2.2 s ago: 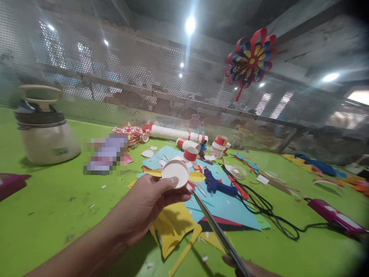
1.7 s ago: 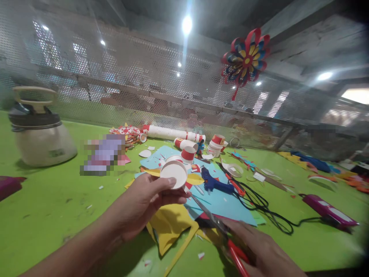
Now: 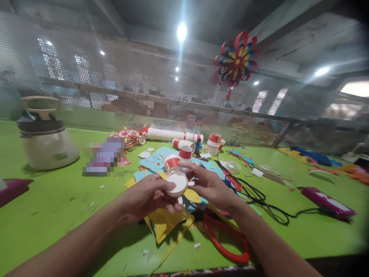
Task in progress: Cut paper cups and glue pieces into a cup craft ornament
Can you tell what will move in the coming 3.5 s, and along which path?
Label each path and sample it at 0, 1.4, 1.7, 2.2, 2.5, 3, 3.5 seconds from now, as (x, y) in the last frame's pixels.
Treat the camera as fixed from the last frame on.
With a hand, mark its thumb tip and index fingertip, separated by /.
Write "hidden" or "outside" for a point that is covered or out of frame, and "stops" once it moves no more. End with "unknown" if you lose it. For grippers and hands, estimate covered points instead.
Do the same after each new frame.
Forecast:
left hand: (177, 188)/(181, 192) (179, 184)/(180, 183) (178, 183)/(177, 182) (177, 184)/(176, 182) (175, 180)/(177, 181) stops
right hand: (188, 187)/(181, 168) (198, 167)/(189, 186) (191, 174)/(189, 187) (189, 178)/(187, 188) (189, 178)/(186, 188) (188, 179)/(186, 191) (188, 179)/(186, 191)

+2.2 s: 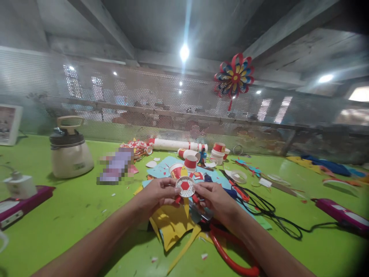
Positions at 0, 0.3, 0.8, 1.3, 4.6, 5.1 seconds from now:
left hand: (183, 191)/(182, 190) (181, 187)/(183, 188) (181, 188)/(183, 190) (181, 188)/(181, 188) (124, 133)/(121, 133) (122, 124)/(118, 123)

